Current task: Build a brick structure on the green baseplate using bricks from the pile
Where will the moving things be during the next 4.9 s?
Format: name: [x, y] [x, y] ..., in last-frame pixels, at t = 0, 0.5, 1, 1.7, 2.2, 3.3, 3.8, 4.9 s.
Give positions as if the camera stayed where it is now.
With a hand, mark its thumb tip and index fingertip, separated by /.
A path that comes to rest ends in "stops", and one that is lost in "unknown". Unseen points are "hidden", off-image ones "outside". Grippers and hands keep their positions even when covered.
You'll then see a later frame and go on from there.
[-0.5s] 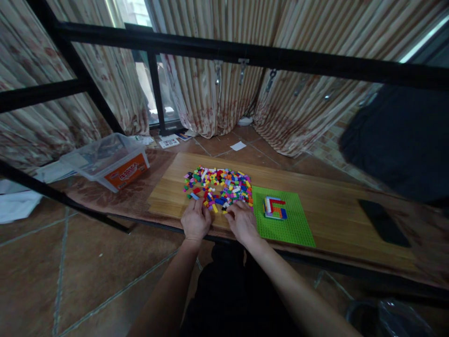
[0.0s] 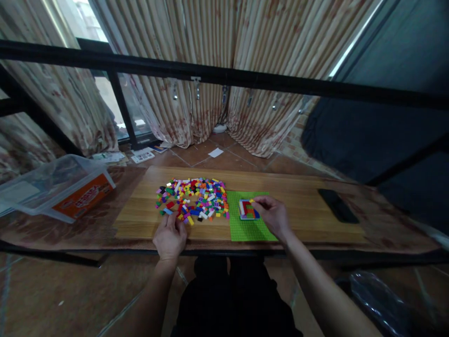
small yellow brick: [251, 201] [255, 198] [256, 199] [256, 202] [261, 200] stops
right hand: [251, 203]/[250, 204] [255, 199]/[252, 198] [255, 198]/[253, 200] [251, 201]/[251, 200] [263, 196]/[262, 197] [225, 229]/[219, 226] [206, 217]/[205, 216] [195, 209]/[195, 208]

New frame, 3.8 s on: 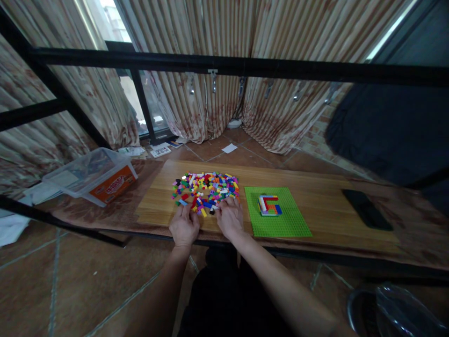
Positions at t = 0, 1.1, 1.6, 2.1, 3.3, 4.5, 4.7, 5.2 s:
blue brick: [208, 205] [207, 200] [276, 207] [271, 202] stops
right hand: [218, 210]/[217, 209] [208, 202]/[207, 200] [273, 209]/[273, 207] [273, 205]/[268, 201] [270, 205]/[266, 211] [232, 219]/[225, 218] [228, 212]/[223, 211] [222, 209]/[216, 209]

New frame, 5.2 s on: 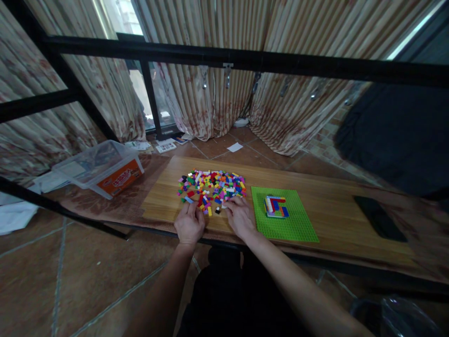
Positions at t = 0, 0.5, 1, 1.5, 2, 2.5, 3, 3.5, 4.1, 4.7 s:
long yellow brick: [210, 212] [210, 212] [210, 212] [210, 212] [210, 211] [230, 210] [288, 207] [282, 202] stops
right hand: [228, 209]/[221, 208] [231, 194]/[230, 190] [235, 193]/[231, 192] [221, 214]/[217, 213] [207, 217]/[209, 206] [228, 215]/[227, 207] [293, 206]/[289, 204] [289, 202]/[282, 201] [286, 201]/[281, 202] [285, 201]/[282, 200]

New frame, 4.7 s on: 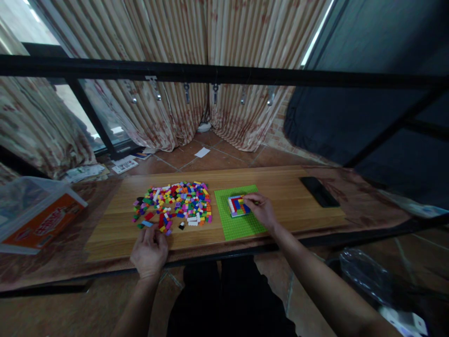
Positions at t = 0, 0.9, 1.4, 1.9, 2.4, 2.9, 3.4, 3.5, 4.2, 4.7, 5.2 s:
small white brick: hidden hidden hidden [194, 219] [194, 219] [193, 221] [212, 221] [235, 214] [246, 200] [242, 201] [241, 199]
right hand: [245, 200]/[243, 199] [238, 198]/[240, 197] [238, 197]/[239, 198] [256, 192]/[252, 199] [219, 235]/[214, 234] [195, 226]/[192, 226] [216, 224]/[213, 223] [238, 215]/[237, 215] [245, 201]/[246, 200] [243, 200]/[244, 200] [241, 198]/[241, 199]

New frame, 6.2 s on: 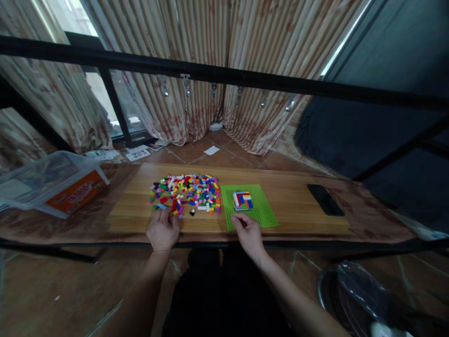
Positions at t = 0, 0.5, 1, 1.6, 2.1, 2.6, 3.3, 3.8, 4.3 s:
white brick: [204, 208] [204, 208] [204, 208] [204, 208] [207, 204] [225, 211] [209, 218] [222, 217] [252, 201]
right hand: [235, 217]/[231, 219] [211, 212]/[209, 208] [210, 211]/[208, 204] [206, 209]/[205, 206] [210, 207]/[205, 205] [226, 215]/[220, 208] [208, 222]/[209, 217] [225, 218]/[221, 218] [256, 204]/[251, 200]

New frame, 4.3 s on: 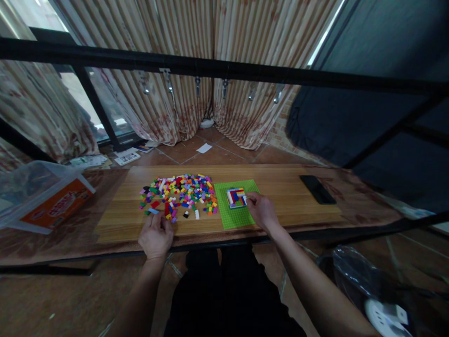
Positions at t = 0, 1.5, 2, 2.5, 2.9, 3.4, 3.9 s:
white brick: [245, 198] [239, 196] [237, 197] stops
right hand: [249, 200]/[245, 197] [239, 199]/[239, 199] [237, 201]/[238, 200] [237, 200]/[236, 201] [239, 202]/[236, 202] [239, 203]/[235, 205] [241, 208]/[235, 202]

